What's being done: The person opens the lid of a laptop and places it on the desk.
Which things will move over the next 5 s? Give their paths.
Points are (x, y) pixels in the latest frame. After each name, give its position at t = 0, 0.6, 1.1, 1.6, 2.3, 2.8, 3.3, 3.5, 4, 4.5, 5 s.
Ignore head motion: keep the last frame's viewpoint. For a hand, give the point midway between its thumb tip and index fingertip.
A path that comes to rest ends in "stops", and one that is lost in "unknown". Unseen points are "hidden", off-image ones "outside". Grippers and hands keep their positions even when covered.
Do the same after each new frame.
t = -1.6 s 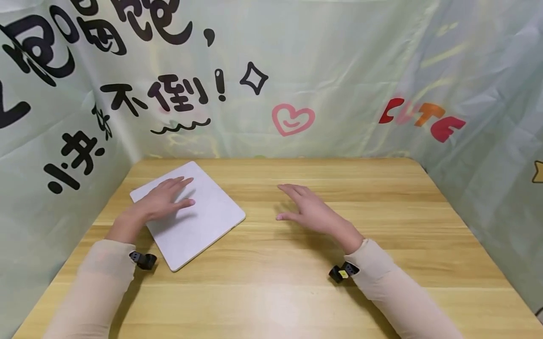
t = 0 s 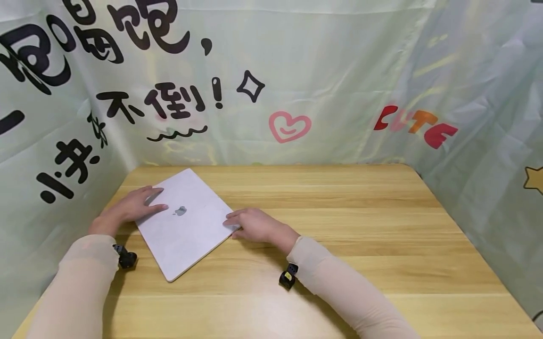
silver MacBook laptop: (182, 217) (185, 221) (188, 225) (188, 231) (192, 238) (195, 244) (200, 244) (199, 244) (201, 243) (209, 242) (222, 240)
left hand: (166, 198) (167, 203) (165, 210) (162, 219) (160, 234) (157, 251) (159, 267) (160, 269) (161, 265) (171, 265) (185, 263)
right hand: (231, 231) (238, 227) (243, 227) (236, 232) (207, 280) (211, 289) (224, 284) (227, 281) unknown

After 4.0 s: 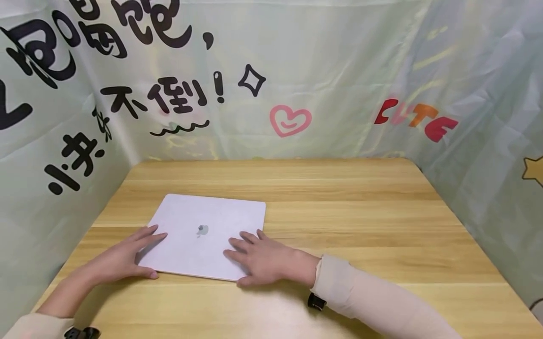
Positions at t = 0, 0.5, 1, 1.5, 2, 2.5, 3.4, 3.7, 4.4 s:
silver MacBook laptop: (204, 235) (212, 234) (224, 232) (235, 229) (245, 228) (261, 227) (288, 223) stops
left hand: (165, 256) (175, 256) (189, 254) (201, 253) (211, 252) (228, 251) (260, 245) (259, 242) (243, 231)

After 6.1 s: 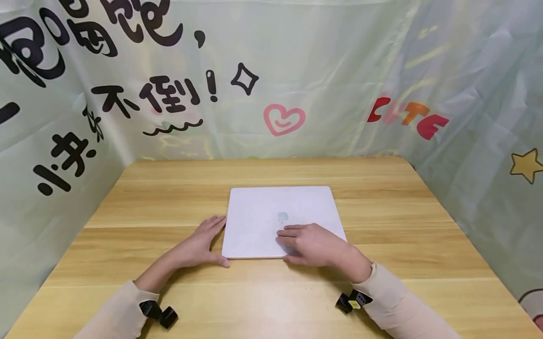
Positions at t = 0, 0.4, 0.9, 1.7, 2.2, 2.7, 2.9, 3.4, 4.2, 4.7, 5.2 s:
silver MacBook laptop: (283, 222) (283, 222) (283, 221) (284, 219) (285, 219) (285, 218) (285, 218) (286, 217) (284, 216) (284, 211) (284, 205)
right hand: (285, 249) (285, 251) (286, 249) (291, 239) (290, 232) (292, 222) (291, 218) (290, 205) (288, 186) (287, 170) (285, 156)

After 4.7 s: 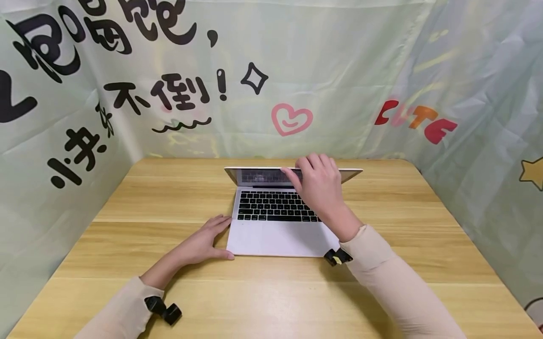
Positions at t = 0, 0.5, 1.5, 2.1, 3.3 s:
silver MacBook laptop: (291, 210) (292, 204) (292, 195) stops
right hand: (295, 170) (294, 156) (294, 132) (293, 122) (293, 122)

